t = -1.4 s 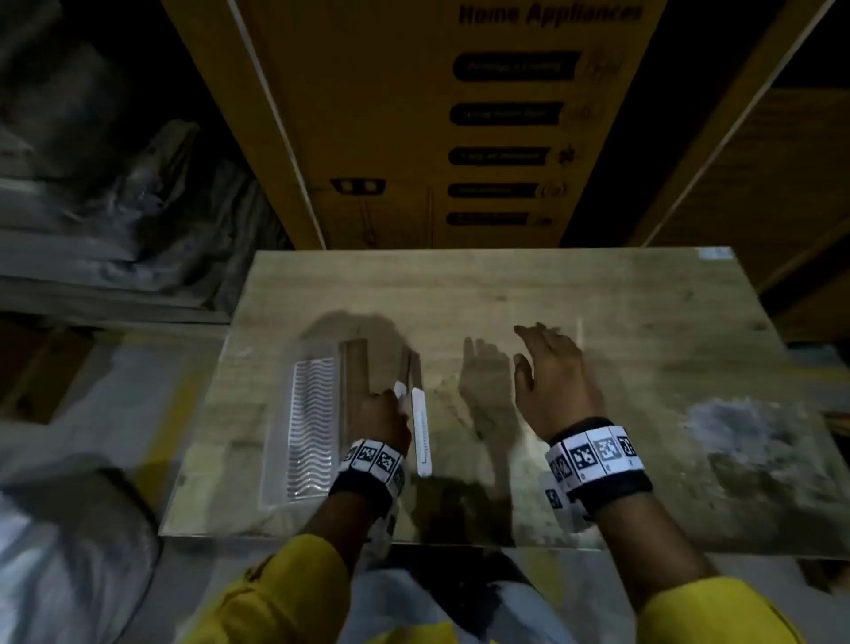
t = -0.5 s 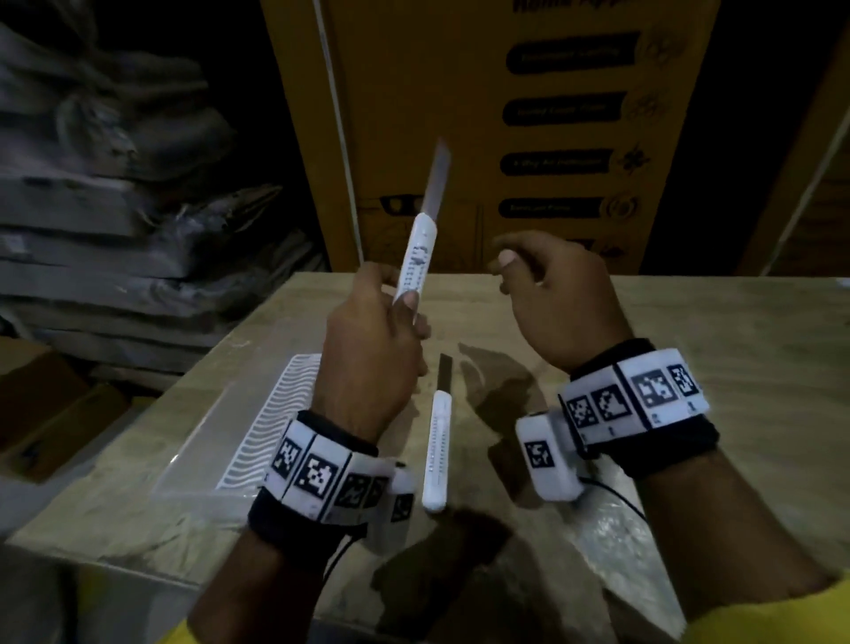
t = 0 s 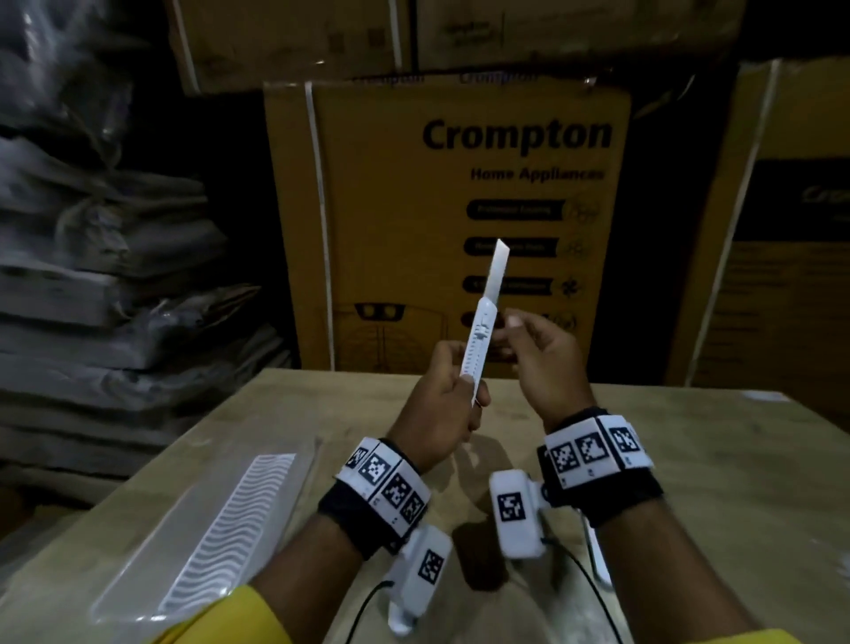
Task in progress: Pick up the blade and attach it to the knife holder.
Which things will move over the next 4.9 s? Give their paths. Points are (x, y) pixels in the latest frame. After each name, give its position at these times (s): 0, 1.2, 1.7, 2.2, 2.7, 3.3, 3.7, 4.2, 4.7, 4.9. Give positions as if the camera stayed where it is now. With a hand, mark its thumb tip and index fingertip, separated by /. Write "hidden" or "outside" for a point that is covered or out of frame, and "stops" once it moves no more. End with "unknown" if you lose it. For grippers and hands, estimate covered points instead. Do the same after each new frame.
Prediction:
white utility knife: (479, 339) (503, 380) (508, 382) (508, 373) (501, 371) (498, 373) (499, 367) (495, 364) stops
left hand: (470, 372)/(482, 354) (498, 448)/(500, 414) (496, 446)/(491, 441) (488, 429)/(488, 429) (494, 428)/(493, 428) (495, 432)/(492, 424) (491, 430)/(491, 425) stops
right hand: (512, 314)/(493, 317) (515, 351)/(499, 358) (517, 357)/(505, 358) (509, 364)/(506, 346) (505, 361)/(495, 359) (499, 368)/(495, 353) (500, 367)/(497, 347) (492, 377)/(494, 345) (492, 376)/(483, 367) (491, 377)/(486, 364)

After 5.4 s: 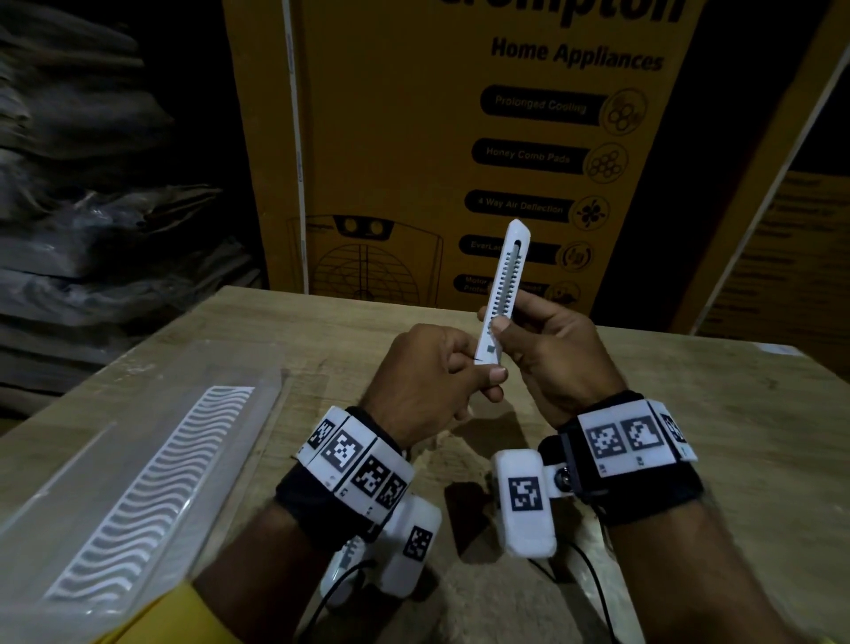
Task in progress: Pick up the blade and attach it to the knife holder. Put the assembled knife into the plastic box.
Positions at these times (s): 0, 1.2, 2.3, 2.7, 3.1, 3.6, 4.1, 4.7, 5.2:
white utility knife: (503, 293) (499, 288) (507, 272) (414, 321) (201, 406) (136, 455) (138, 469) (140, 470) (144, 474)
left hand: (500, 366)/(497, 365) (497, 358)/(496, 363) (501, 353)/(490, 336) (252, 376)/(260, 377) outside outside/(64, 506) outside/(63, 522) outside/(59, 527) outside
right hand: (497, 320)/(496, 291) (495, 318)/(493, 284) (512, 277)/(498, 285) (419, 320)/(410, 325) (186, 398)/(233, 372) (121, 443)/(140, 449) (114, 491)/(149, 472) (133, 490)/(150, 472) (272, 391)/(270, 411)

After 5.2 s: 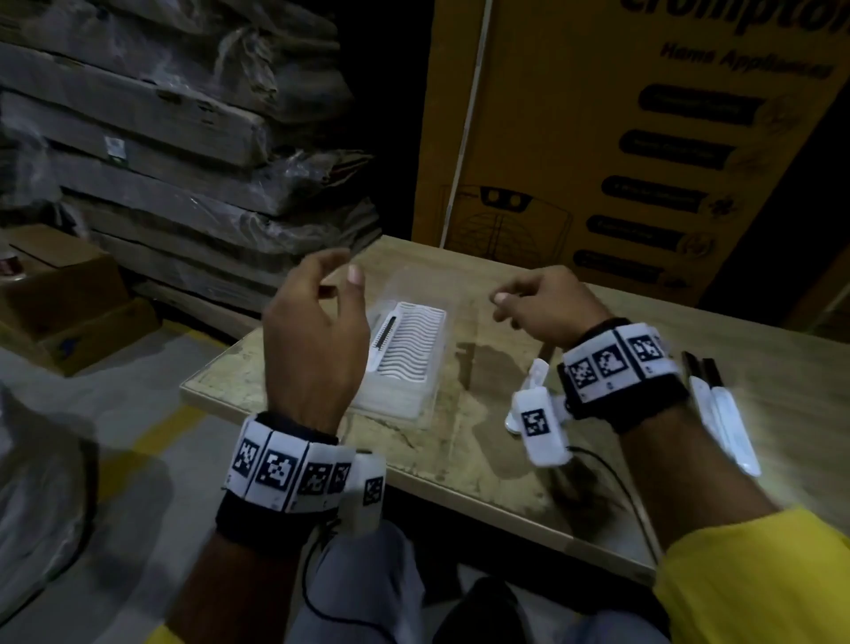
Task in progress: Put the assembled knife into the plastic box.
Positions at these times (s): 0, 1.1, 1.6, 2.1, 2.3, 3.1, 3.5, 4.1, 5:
white utility knife: (533, 382) (585, 332) (681, 273) (674, 280) (683, 289) (685, 294) (682, 295) stops
left hand: (349, 263)/(348, 250) (560, 202)/(559, 196) (642, 296)/(635, 317) (633, 326)/(625, 335) (631, 334)/(627, 344) (639, 342)/(635, 350) stops
right hand: (497, 294)/(492, 307) (561, 330)/(572, 360) (653, 274)/(642, 290) (688, 265)/(655, 279) (707, 270)/(669, 279) (689, 279)/(672, 281) (685, 281)/(672, 277) (669, 287)/(654, 288) (669, 291)/(661, 283)

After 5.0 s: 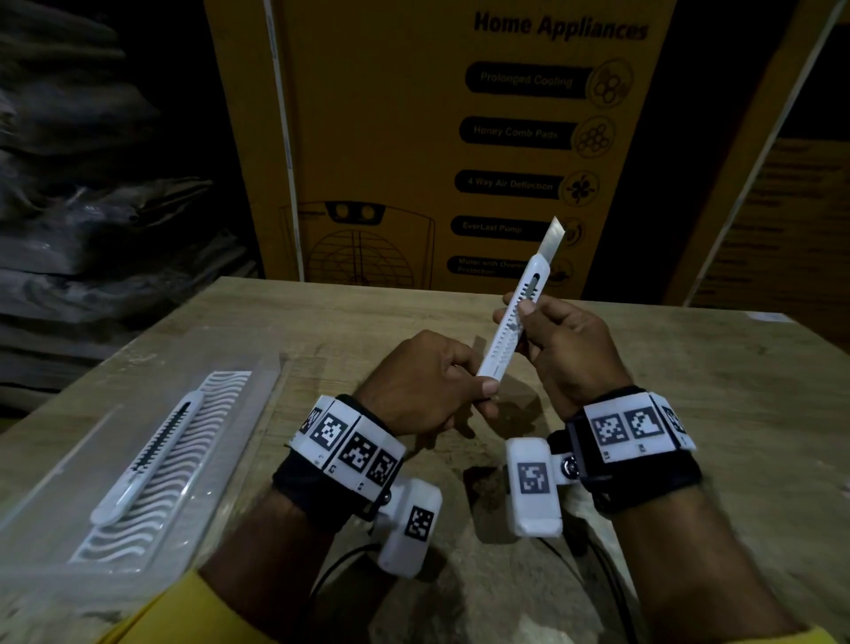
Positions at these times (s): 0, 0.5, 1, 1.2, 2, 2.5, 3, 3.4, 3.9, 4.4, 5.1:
white utility knife: (515, 319) (509, 313) (509, 311) (509, 310) (499, 310) (501, 306) (498, 297) (496, 296) (494, 293) (518, 308) (335, 358)
left hand: (493, 378)/(489, 387) (488, 371)/(486, 385) (487, 371)/(485, 383) (488, 372)/(486, 382) (481, 376)/(480, 380) (485, 370)/(484, 384) (480, 362)/(480, 369) (480, 361)/(482, 367) (479, 355)/(480, 368) (484, 340)/(484, 367) (1, 370)/(40, 361)
right hand: (520, 306)/(507, 299) (507, 311)/(497, 301) (506, 315)/(494, 310) (506, 318)/(496, 307) (494, 326)/(489, 312) (494, 329)/(489, 307) (486, 333)/(484, 300) (487, 330)/(484, 299) (483, 328)/(483, 294) (526, 304)/(502, 308) (355, 344)/(352, 351)

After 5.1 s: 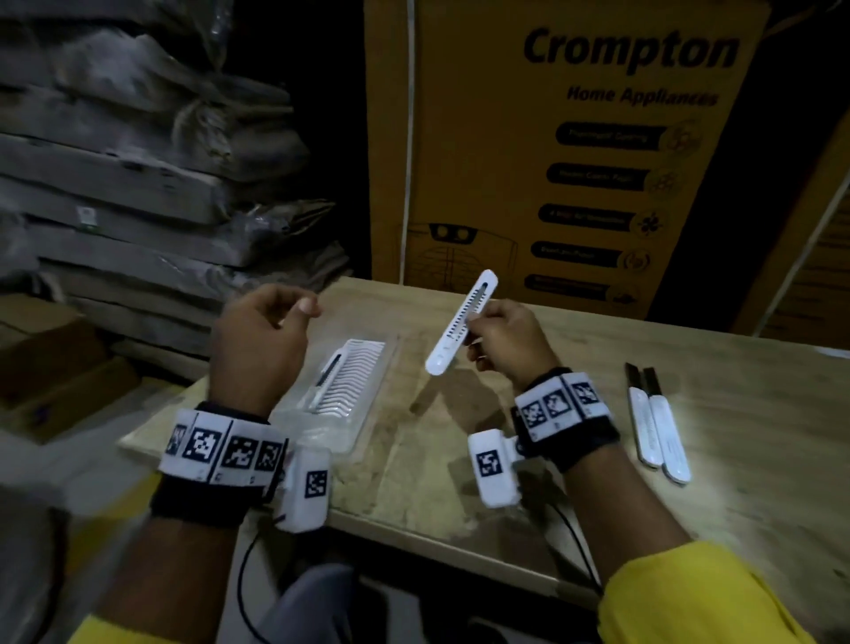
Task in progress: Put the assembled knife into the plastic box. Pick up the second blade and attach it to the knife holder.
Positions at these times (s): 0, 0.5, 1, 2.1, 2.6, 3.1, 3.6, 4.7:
white utility knife: (461, 323) (347, 361) (342, 378) stops
white utility knife: (644, 422) (644, 422) (644, 422) (644, 422) (644, 422) (644, 422) (638, 419) (532, 347)
left hand: (304, 299)/(314, 299) (282, 383)/(295, 354) (286, 378)/(297, 350) (288, 373)/(297, 348) (321, 297)/(318, 281) (493, 291)/(493, 279) (516, 283)/(519, 277) (494, 301)/(505, 311)
right hand: (473, 317)/(468, 322) (340, 362)/(354, 371) (342, 380)/(349, 381) (341, 374)/(339, 371) (425, 324)/(424, 322) (638, 389)/(655, 411) (638, 398)/(657, 411) (525, 359)/(553, 337)

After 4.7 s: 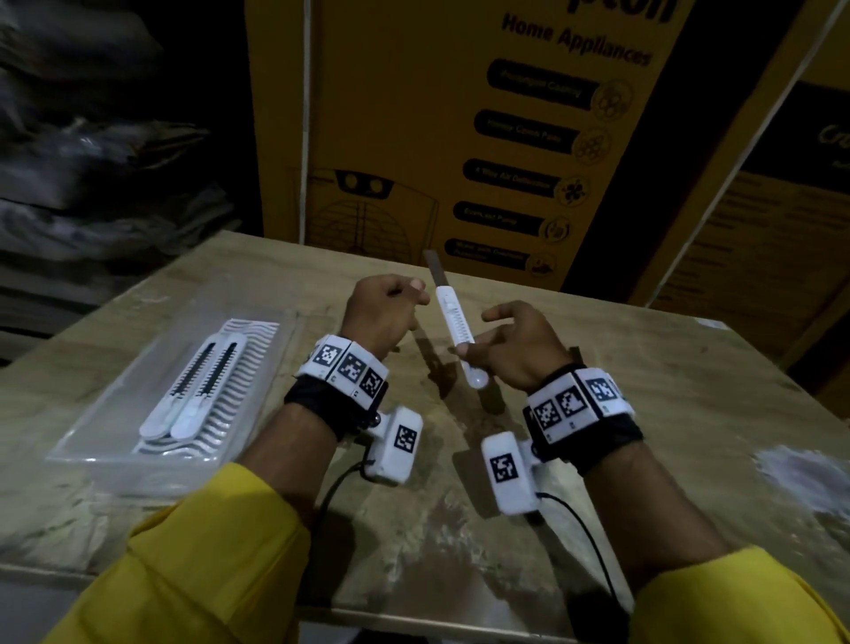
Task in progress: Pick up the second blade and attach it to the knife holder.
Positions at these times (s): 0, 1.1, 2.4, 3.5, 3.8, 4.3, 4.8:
white utility knife: (460, 331) (414, 326) (425, 317) (426, 313) (426, 321) stops
left hand: (417, 276)/(431, 290) (400, 280)/(407, 285) (419, 286)/(437, 295) (422, 282)/(439, 294) (423, 289)/(440, 298) (424, 300)/(438, 303) (425, 304)/(439, 301)
right hand: (453, 348)/(483, 320) (435, 381)/(423, 347) (432, 368)/(425, 333) (433, 367)/(427, 337) (430, 377)/(423, 350) stops

